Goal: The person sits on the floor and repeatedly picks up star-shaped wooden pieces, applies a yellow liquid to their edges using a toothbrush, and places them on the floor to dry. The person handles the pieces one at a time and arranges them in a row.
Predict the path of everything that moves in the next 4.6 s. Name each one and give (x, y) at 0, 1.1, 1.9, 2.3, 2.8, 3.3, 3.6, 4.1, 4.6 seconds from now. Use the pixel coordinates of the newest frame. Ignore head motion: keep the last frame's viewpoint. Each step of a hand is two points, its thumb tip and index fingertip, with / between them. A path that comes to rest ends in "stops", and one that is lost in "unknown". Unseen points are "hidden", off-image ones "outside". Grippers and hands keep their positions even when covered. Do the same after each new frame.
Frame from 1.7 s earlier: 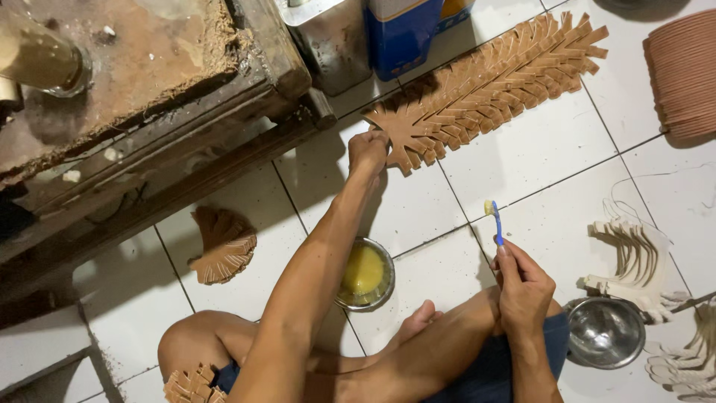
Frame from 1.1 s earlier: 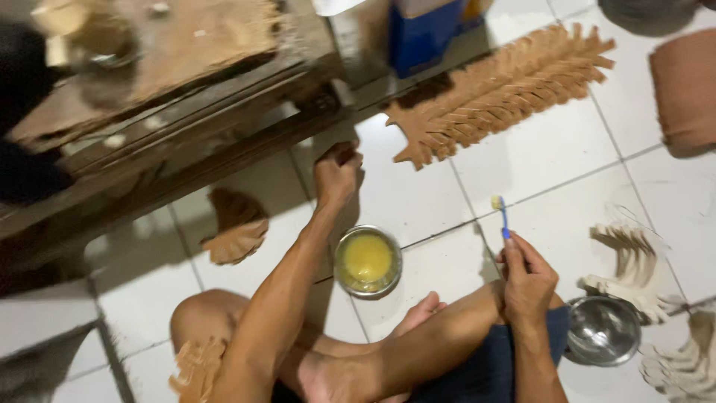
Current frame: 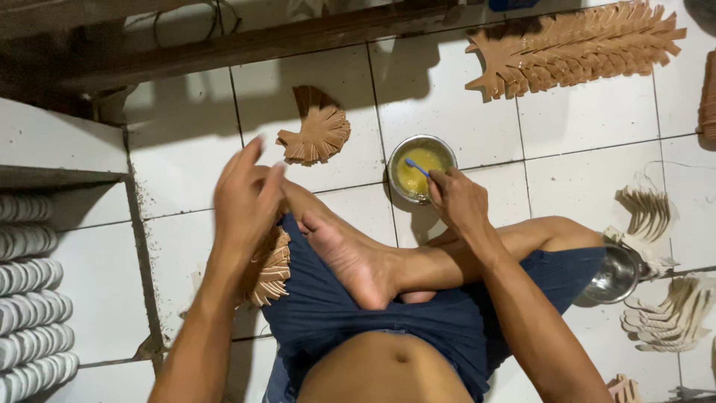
blue toothbrush: (425, 174) (514, 226) (487, 229) (512, 238) (485, 224) (505, 247) (507, 234) (520, 230) (491, 240)
tan star-shaped piece: hidden (416, 253) (428, 272) (420, 245) (419, 249) (403, 239) (403, 239) (386, 224) (386, 223)
left hand: (276, 172)/(253, 147) (412, 238)/(419, 217) (426, 250)/(442, 223) (420, 239)/(435, 221) (418, 242)/(436, 221) (416, 240)/(430, 224) (415, 236)/(431, 219) (409, 226)/(404, 199) (405, 220)/(409, 198)
right hand: (429, 180)/(430, 173) (526, 250)/(531, 226) (505, 251)/(502, 229) (527, 258)/(526, 239) (503, 249)/(498, 226) (521, 265)/(519, 245) (521, 251)/(517, 232) (534, 250)/(530, 230) (500, 254)/(498, 233)

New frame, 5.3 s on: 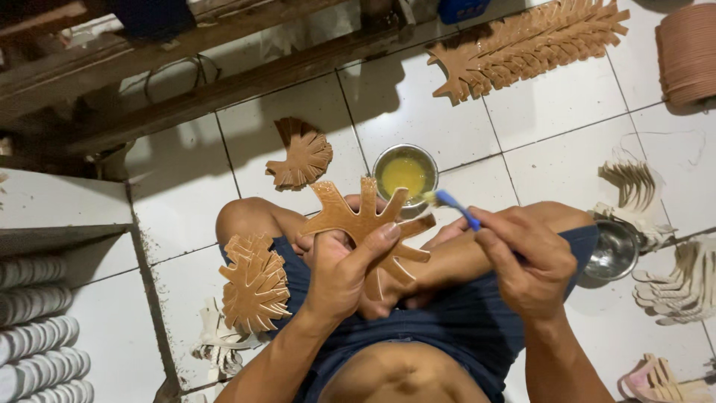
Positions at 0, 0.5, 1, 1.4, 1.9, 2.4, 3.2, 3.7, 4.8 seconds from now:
blue toothbrush: (465, 214) (429, 186) (516, 175) (454, 180) (449, 166) (442, 189) (476, 176) (438, 184) (587, 156)
tan star-shaped piece: (367, 227) (311, 217) (301, 193) (360, 150) (363, 158) (359, 148) (360, 151) (343, 141) (396, 134)
left hand: (391, 229)/(386, 210) (331, 218)/(348, 212) (342, 207)/(344, 192) (387, 179)/(393, 161) (380, 187)/(383, 166) (376, 171)/(370, 146) (377, 168)/(392, 165) (369, 156)/(383, 147) (382, 158)/(391, 162)
right hand: (482, 230)/(482, 209) (437, 193)/(437, 183) (521, 181)/(519, 173) (464, 199)/(462, 178) (460, 187)/(460, 168) (454, 208)/(452, 188) (459, 194)/(448, 187) (446, 205)/(442, 179) (586, 171)/(578, 159)

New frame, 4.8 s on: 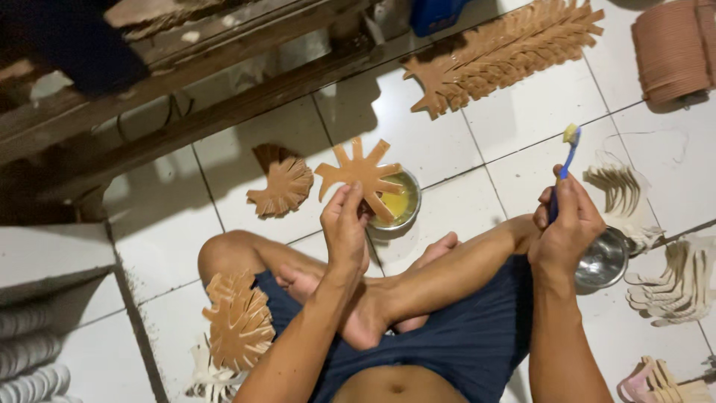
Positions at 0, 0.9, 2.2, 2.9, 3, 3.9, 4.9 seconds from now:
blue toothbrush: (565, 168) (525, 174) (434, 185) (528, 171) (550, 163) (431, 216) (470, 192)
tan star-shaped piece: (360, 175) (423, 80) (417, 86) stops
tan star-shaped piece: hidden hidden (289, 180) (301, 183) (332, 202) (365, 255) (363, 264)
left hand: (359, 183)/(368, 186) (402, 100)/(407, 106) (282, 174)/(273, 165) (289, 187)/(293, 182) (314, 197)/(321, 196) (356, 228)/(362, 214) (356, 254)/(360, 219)
right hand: (565, 183)/(556, 170) (525, 189)/(522, 181) (444, 195)/(441, 184) (541, 185)/(538, 172) (559, 189)/(559, 172) (447, 234)/(441, 212) (475, 213)/(471, 194)

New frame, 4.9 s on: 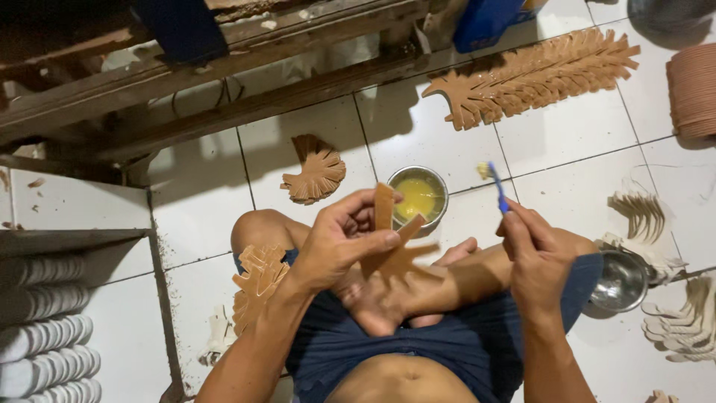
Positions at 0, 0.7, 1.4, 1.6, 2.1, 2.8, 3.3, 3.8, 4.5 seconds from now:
blue toothbrush: (501, 196) (452, 214) (477, 226) (469, 210) (474, 223) (475, 230) (469, 230) (452, 197) (535, 200)
tan star-shaped piece: (396, 249) (406, 258) (397, 243) (398, 245) (387, 228) (384, 234) (381, 236) (373, 235) (367, 229)
left hand: (391, 237)/(397, 207) (404, 241)/(413, 227) (403, 235)/(416, 223) (402, 235)/(416, 219) (390, 231)/(403, 212) (394, 236)/(406, 214) (392, 236)/(402, 206) (380, 240)/(389, 213) (381, 233)/(387, 209)
right hand: (505, 217)/(502, 199) (476, 234)/(471, 213) (485, 241)/(481, 220) (491, 228)/(485, 209) (488, 242)/(483, 220) (492, 247)/(487, 228) (478, 244)/(473, 224) (463, 214)/(458, 200) (547, 220)/(544, 208)

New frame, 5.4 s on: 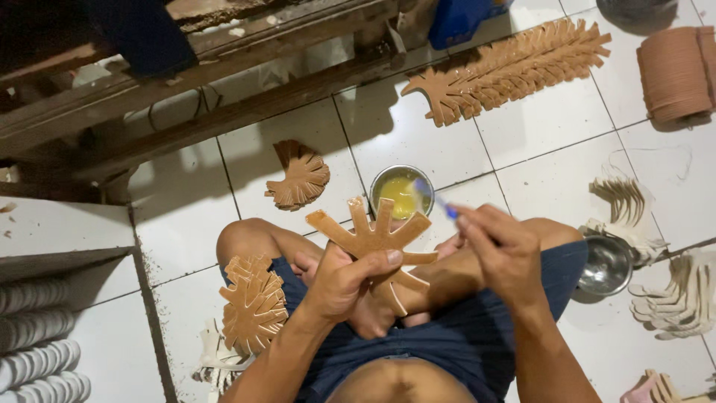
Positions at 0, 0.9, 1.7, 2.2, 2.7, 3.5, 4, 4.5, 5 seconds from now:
blue toothbrush: (445, 207) (554, 190) (450, 232) (463, 194) (483, 196) (447, 210) (467, 190) (532, 182) (521, 189)
tan star-shaped piece: (376, 246) (354, 214) (351, 213) (350, 216) (342, 207) (336, 198) (365, 186) (407, 127) (423, 107)
left hand: (390, 254)/(400, 226) (365, 218)/(365, 191) (362, 213)/(356, 190) (366, 219)/(363, 190) (363, 216)/(360, 190) (373, 204)/(361, 168) (387, 208)/(386, 192) (389, 140)/(391, 140) (403, 119)/(403, 122)
right hand: (465, 226)/(456, 210) (552, 211)/(541, 200) (459, 244)/(455, 224) (470, 219)/(464, 203) (491, 216)/(482, 202) (453, 231)/(448, 214) (477, 209)/(472, 199) (534, 196)/(530, 190) (523, 205)/(519, 199)

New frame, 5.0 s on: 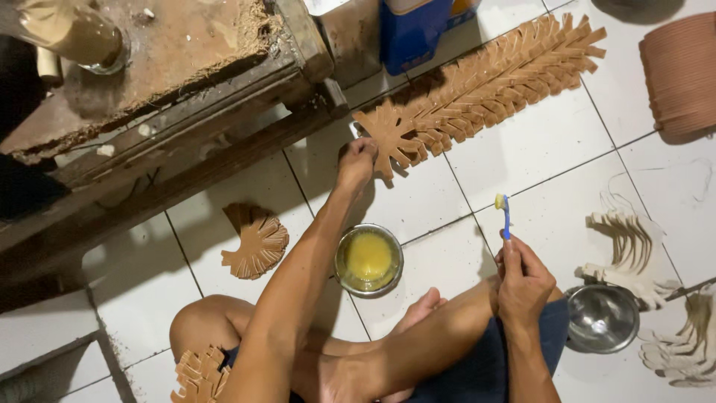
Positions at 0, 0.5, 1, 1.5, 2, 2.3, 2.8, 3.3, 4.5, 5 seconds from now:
blue toothbrush: (507, 224) (500, 228) (493, 227) (483, 219) (380, 251) (394, 241) (541, 240) (396, 309) (392, 317) (457, 263)
tan star-shaped piece: hidden hidden hidden hidden (211, 389) (214, 380) (271, 372) (329, 393) (333, 357) (305, 340)
left hand: (372, 142)/(374, 142) (368, 141)/(371, 144) (370, 145)/(371, 144) (259, 219)/(259, 207) (204, 395)/(180, 378) (228, 396)/(195, 383) (260, 342)/(262, 323) (327, 362)/(341, 331) (322, 347)/(342, 318) (315, 353)/(325, 327)
right hand: (509, 244)/(505, 235) (502, 246)/(498, 237) (495, 245)/(494, 237) (489, 236)/(488, 224) (388, 260)/(387, 248) (394, 248)/(396, 241) (546, 271)/(542, 251) (420, 335)/(410, 313) (416, 338)/(404, 317) (466, 288)/(458, 268)

